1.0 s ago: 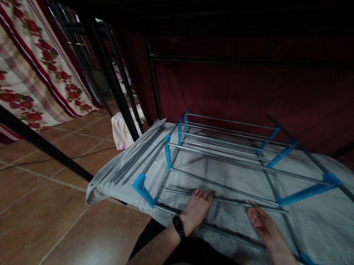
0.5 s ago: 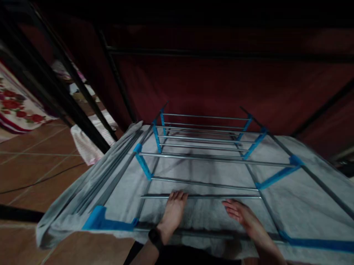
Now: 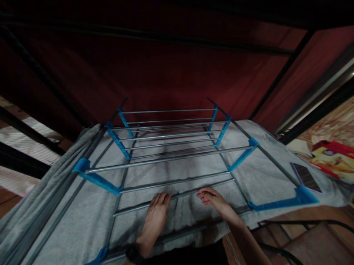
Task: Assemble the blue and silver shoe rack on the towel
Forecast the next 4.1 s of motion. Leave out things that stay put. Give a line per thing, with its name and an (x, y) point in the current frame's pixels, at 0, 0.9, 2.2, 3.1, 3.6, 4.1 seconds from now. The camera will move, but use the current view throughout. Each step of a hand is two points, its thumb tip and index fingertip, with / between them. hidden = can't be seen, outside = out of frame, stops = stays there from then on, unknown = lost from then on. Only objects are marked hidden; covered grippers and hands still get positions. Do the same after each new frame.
silver metal rod: (176, 196) (188, 195) stops
left hand: (160, 207)/(172, 197) (141, 168)/(135, 162) (130, 162)/(130, 163) stops
right hand: (203, 195)/(200, 193) (177, 160)/(172, 159) (158, 158)/(153, 157) unknown

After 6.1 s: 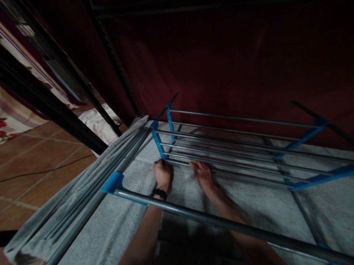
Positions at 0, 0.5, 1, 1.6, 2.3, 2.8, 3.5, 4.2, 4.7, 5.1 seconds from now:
silver metal rod: hidden hidden (231, 256) (231, 256) (231, 256) (231, 256) (231, 256) (231, 256) (228, 263) outside
blue and silver shoe rack: (222, 185) (223, 185) (219, 188) (216, 182) (215, 186) (220, 188) (222, 186) stops
right hand: (195, 169)/(188, 165) (194, 169)/(189, 165) (193, 168)/(188, 165) (192, 167)/(187, 164) (192, 167)/(188, 165) (192, 167)/(188, 165) (212, 186)/(204, 177) outside/(249, 248) outside/(249, 245) (258, 264)/(251, 244)

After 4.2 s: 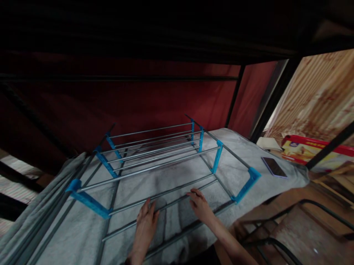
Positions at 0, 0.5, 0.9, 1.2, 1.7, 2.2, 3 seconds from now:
left hand: (155, 211)/(156, 203) (157, 214)/(156, 206) (158, 210)/(158, 203) (177, 192)/(178, 187) (188, 186)/(191, 184) stops
right hand: (194, 201)/(186, 194) (193, 203)/(187, 194) (192, 199)/(188, 193) (214, 183)/(213, 178) (217, 178)/(216, 173) (215, 175)/(213, 172) (215, 174)/(214, 173)

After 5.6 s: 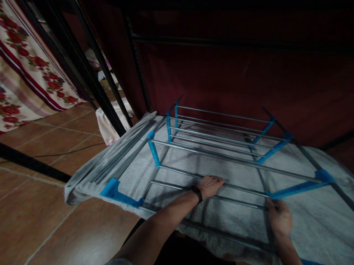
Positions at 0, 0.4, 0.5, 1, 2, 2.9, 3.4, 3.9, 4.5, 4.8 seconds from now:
silver metal rod: (209, 196) (209, 196) (209, 196) (209, 196) (210, 193) (214, 199) (213, 199) (222, 191) (213, 180) (215, 178)
blue and silver shoe rack: (216, 158) (212, 156) (206, 155) (210, 158) (214, 156) (214, 156) (214, 160) stops
left hand: (221, 186)/(222, 185) (221, 185)/(222, 185) (221, 184)/(221, 182) (220, 183)/(219, 182) (206, 195)/(216, 197) (180, 178)/(184, 173) (160, 167)/(156, 158) (154, 164)/(150, 155) (157, 159)/(154, 148) (157, 158)/(154, 148)

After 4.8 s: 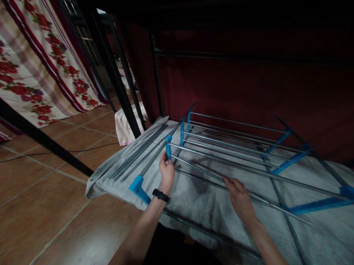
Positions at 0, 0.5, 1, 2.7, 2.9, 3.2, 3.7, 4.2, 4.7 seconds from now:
silver metal rod: (230, 184) (231, 179) (233, 181) hidden (216, 168) (217, 169) (220, 169) stops
blue and silver shoe rack: (226, 167) (226, 167) (226, 168) (216, 157) stops
left hand: (171, 160)/(169, 151) (170, 160)/(169, 151) (171, 160)/(170, 151) (267, 192)/(276, 196) (309, 210)/(306, 204) (314, 205)/(307, 200) (318, 206)/(305, 201) (320, 204)/(306, 201) (322, 204)/(308, 201)

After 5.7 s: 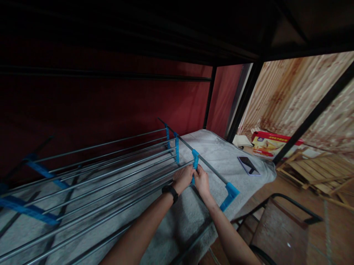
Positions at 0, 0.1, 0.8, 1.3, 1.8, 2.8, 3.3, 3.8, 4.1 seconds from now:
silver metal rod: (126, 208) (126, 209) (123, 212) (120, 211) (118, 216) (121, 212) stops
left hand: (194, 171)/(194, 172) (193, 171)/(194, 170) (196, 176)/(191, 169) (186, 185)/(189, 177) (187, 169)/(190, 161) (189, 165)/(192, 159) stops
right hand: (194, 172)/(190, 167) (194, 172)/(190, 166) (194, 176)/(194, 163) (194, 173)/(196, 161) (194, 167)/(193, 159) (195, 162)/(192, 161) (195, 162)/(193, 162) stops

